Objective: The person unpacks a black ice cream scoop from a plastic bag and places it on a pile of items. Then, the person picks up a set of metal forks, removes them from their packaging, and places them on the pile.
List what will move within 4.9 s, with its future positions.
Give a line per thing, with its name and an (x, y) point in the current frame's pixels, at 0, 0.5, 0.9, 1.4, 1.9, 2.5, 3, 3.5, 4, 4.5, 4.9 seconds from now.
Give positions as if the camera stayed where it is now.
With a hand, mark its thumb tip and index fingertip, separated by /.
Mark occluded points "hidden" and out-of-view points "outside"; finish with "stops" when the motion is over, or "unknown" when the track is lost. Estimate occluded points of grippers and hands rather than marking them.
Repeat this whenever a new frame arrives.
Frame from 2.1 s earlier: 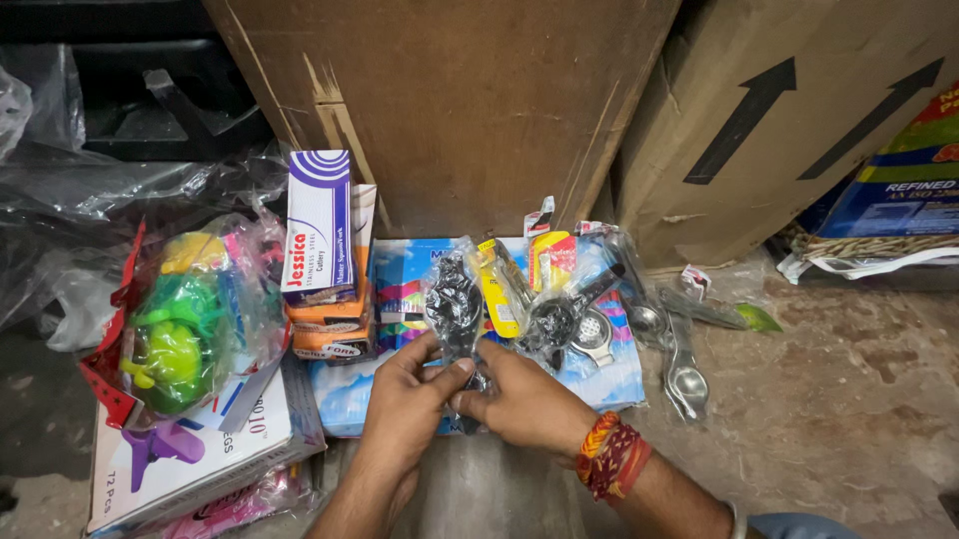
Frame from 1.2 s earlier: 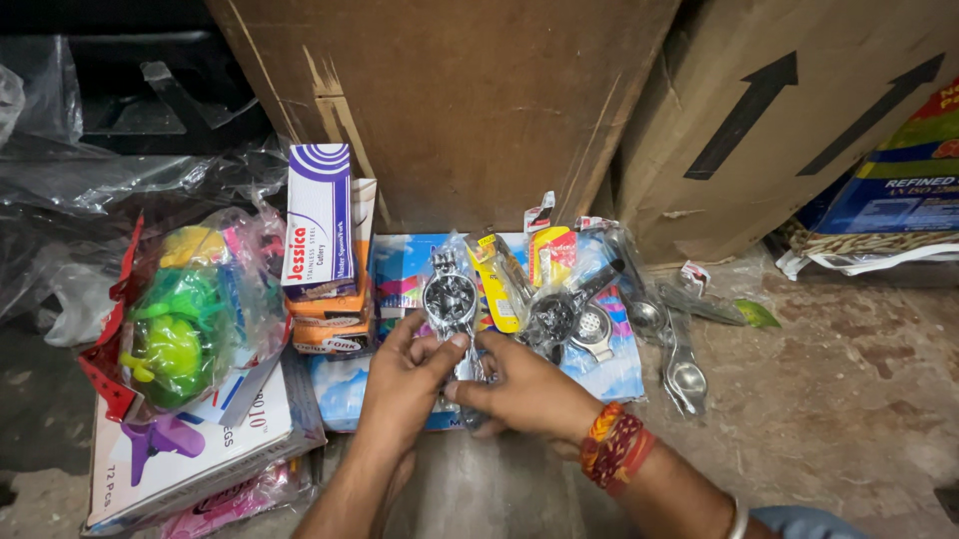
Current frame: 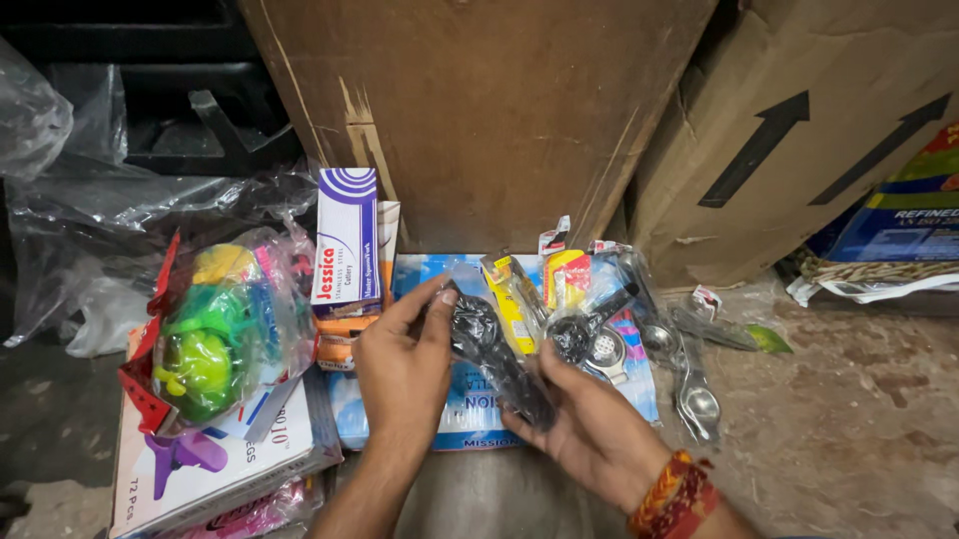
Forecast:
black lemon squeezer (scoop-like): (494, 353) (492, 363) (487, 344) (566, 318) (537, 302) (458, 287) (459, 289) (492, 316) (498, 317) (486, 302) (498, 309)
clear plastic sleeve: (485, 344) (477, 336) (451, 307) (420, 289) (447, 301) (534, 278) stops
left hand: (449, 298)/(442, 286) (435, 287)/(438, 285) (395, 265)/(402, 256) (335, 256)/(342, 253) (465, 358)/(450, 304) (473, 315)/(481, 307) (471, 323)/(477, 310) (507, 363)/(488, 329) (487, 365)/(476, 333) (437, 345)/(440, 325) (449, 360)/(451, 336)
right hand: (551, 345)/(523, 360) (526, 368)/(505, 398) (511, 393)/(510, 376) (638, 328)/(596, 328) (585, 313)/(559, 319) (476, 353)/(475, 314) (487, 340)/(492, 297) (501, 319)/(496, 318) (499, 329)/(493, 325) (523, 324)/(505, 310) (552, 314)/(540, 296)

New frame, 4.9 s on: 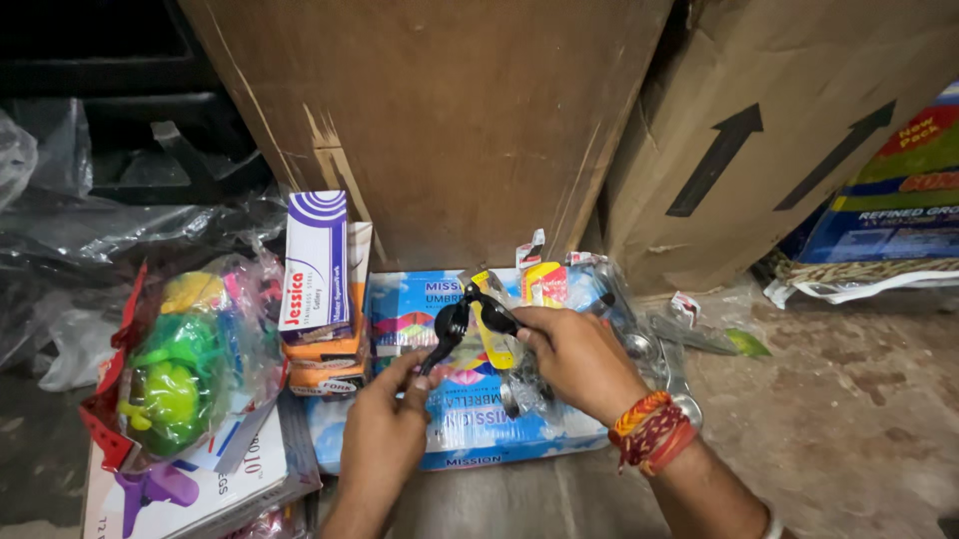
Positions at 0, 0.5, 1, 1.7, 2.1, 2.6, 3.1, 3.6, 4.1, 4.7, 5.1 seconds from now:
black lemon squeezer (scoop-like): (472, 329) (457, 340) (442, 357) (444, 351) (452, 351) (442, 361) (443, 352) (463, 364) (442, 351) (452, 341) (450, 363)
left hand: (425, 383)/(428, 359) (413, 396)/(414, 364) (418, 363)/(441, 366) (455, 382)/(426, 353) (432, 353)/(435, 338) (442, 367)/(440, 344) (455, 375)/(434, 343) (451, 376)/(468, 369) (442, 379)/(439, 359) (421, 363)/(434, 385) (426, 356)/(449, 351)
right hand: (525, 334)/(513, 315) (510, 349)/(506, 329) (442, 401)/(448, 347) (455, 335)/(450, 317) (482, 326)/(458, 311) (460, 349)/(457, 313) (477, 335)/(472, 309) (477, 335)/(480, 308) (445, 357)/(436, 328) (485, 348)/(472, 335) (449, 376)/(455, 345)

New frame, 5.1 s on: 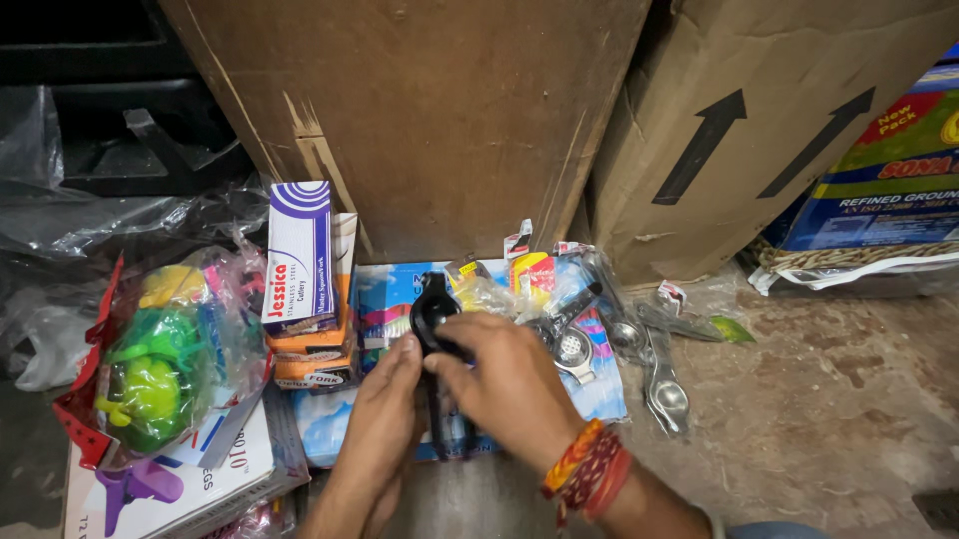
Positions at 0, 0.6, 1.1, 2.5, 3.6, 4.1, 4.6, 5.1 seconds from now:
black lemon squeezer (scoop-like): (439, 347) (429, 374) (443, 373) (456, 314) (460, 328) (466, 326) (470, 317) (499, 307)
clear plastic sleeve: (482, 295) hidden hidden hidden hidden hidden hidden (446, 307)
left hand: (415, 341)/(438, 336) (411, 352)/(442, 350) (423, 352)/(454, 366) (381, 354)/(411, 350) (383, 359)/(409, 352) (421, 388)/(426, 362) (477, 403)/(450, 368) (446, 333)/(425, 305)
right hand: (437, 360)/(443, 329) (489, 341)/(460, 287) (451, 356)/(443, 327) (507, 306)/(499, 278) (517, 295)/(501, 277) (518, 283)/(505, 286) (456, 335)/(467, 286) (480, 313)/(478, 289)

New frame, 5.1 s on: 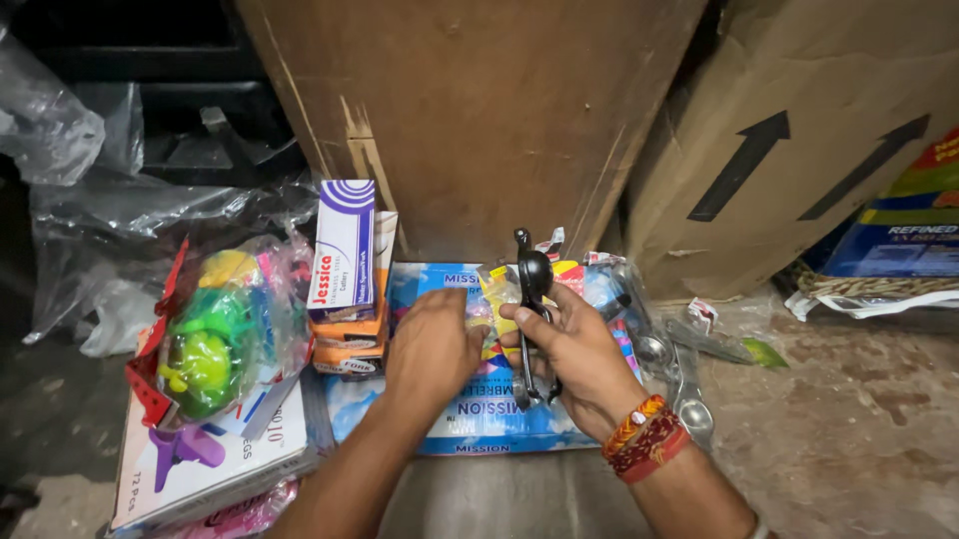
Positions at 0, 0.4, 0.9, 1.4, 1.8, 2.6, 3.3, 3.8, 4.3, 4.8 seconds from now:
black lemon squeezer (scoop-like): (533, 307) (530, 304) (539, 345) (524, 368) (498, 365) (483, 346) (523, 365) (518, 380) (518, 395) (509, 392)
clear plastic sleeve: (482, 304) (477, 317) (421, 282) (427, 264) (438, 247) (441, 236) (440, 286) (447, 283) (464, 291) (489, 297)
left hand: (480, 330)/(461, 302) (463, 342)/(448, 334) (435, 290)/(455, 301) (461, 285)/(473, 291) (464, 289)/(472, 296) (433, 279)/(443, 285) (474, 344)/(475, 343) (463, 320)/(455, 320) (446, 303)/(454, 313) (482, 324)/(485, 334)
right hand: (516, 311)/(514, 289) (504, 310)/(506, 308) (521, 341)/(514, 323) (509, 359)/(496, 361) (487, 344)/(496, 304) (472, 312)/(464, 291) (505, 322)/(502, 290) (502, 350)/(487, 310) (493, 364)/(488, 322) (495, 339)/(506, 339)

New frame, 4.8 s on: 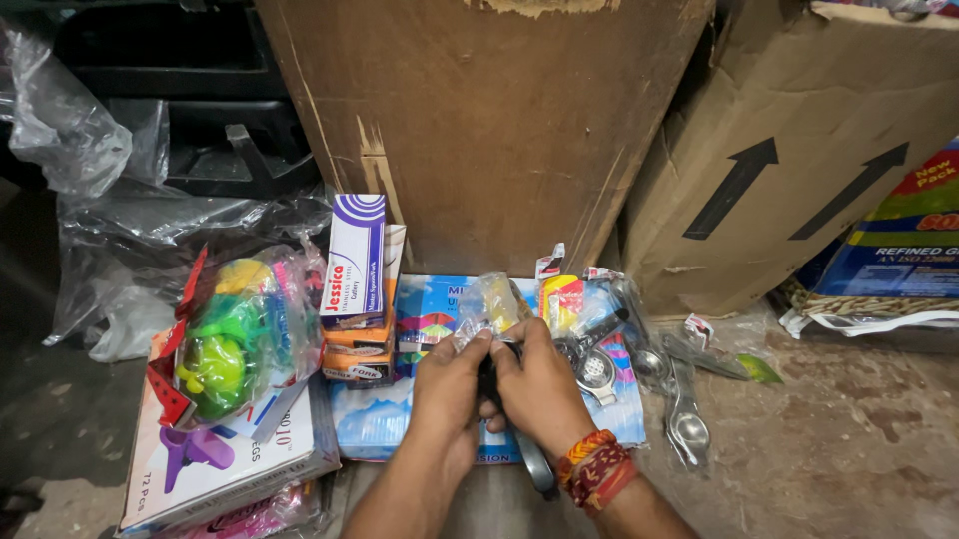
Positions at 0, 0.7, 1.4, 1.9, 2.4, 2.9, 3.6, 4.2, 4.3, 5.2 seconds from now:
black lemon squeezer (scoop-like): (509, 401) (498, 387) (504, 355) (511, 354) (504, 370) (496, 351) (505, 337) (479, 340) (477, 342) (474, 335)
clear plastic sleeve: (491, 308) (481, 293) (466, 302) (462, 302) (473, 295) (460, 294) (475, 292) (468, 313) (470, 312) (468, 323)
left hand: (484, 335)/(487, 344) (459, 330)/(471, 329) (475, 336)/(479, 342) (472, 324)/(474, 331) (479, 300)/(521, 316) (459, 298)/(499, 318) (474, 327)/(481, 320) (432, 278)/(466, 285) (445, 284)/(469, 294) (484, 335)/(513, 335)
right hand: (497, 350)/(507, 350) (515, 325)/(519, 331) (509, 343)/(514, 336) (517, 336)/(503, 339) (516, 323)/(531, 340) (483, 366)/(514, 347) (529, 341)/(508, 353) (501, 349)/(492, 337) (493, 353)/(491, 343) (480, 374)/(506, 361)

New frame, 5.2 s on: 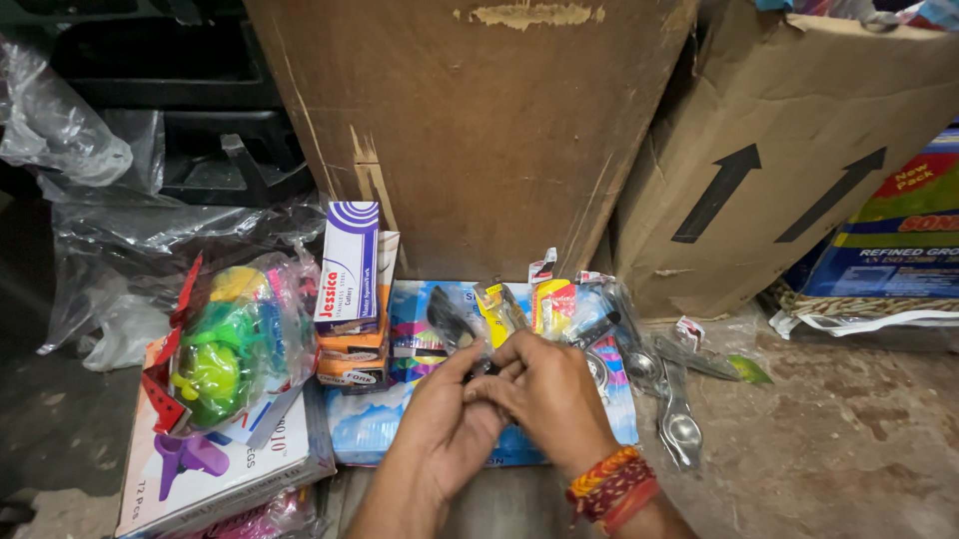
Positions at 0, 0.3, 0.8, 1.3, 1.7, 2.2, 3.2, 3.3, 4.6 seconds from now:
black lemon squeezer (scoop-like): (465, 341) (448, 332) (409, 359) (414, 322) stops
clear plastic sleeve: (458, 329) (442, 320) (409, 354) (413, 325) stops
black lemon squeezer (scoop-like): (587, 335) (587, 335) (587, 335) (587, 335) (556, 358) (506, 298) (508, 317) (505, 331) (512, 277)
clear plastic sleeve: (581, 338) (581, 338) (581, 338) (581, 338) (544, 373) (487, 293) (531, 299) (551, 290) (662, 343)
left hand: (477, 342)/(506, 342) (462, 334)/(477, 335) (421, 402)/(429, 394) (422, 381)/(459, 399) (454, 350)/(462, 356) (474, 343)/(457, 320) (495, 392)/(464, 349) (489, 394)/(460, 362) (465, 334)/(468, 354)
right hand: (473, 380)/(499, 367) (470, 341)/(484, 317) (419, 372)/(424, 343) (507, 342)/(500, 329) (555, 356)/(537, 346) (506, 338)/(502, 288) (556, 287)/(524, 299) (582, 283)/(553, 291) (486, 316)/(475, 303)

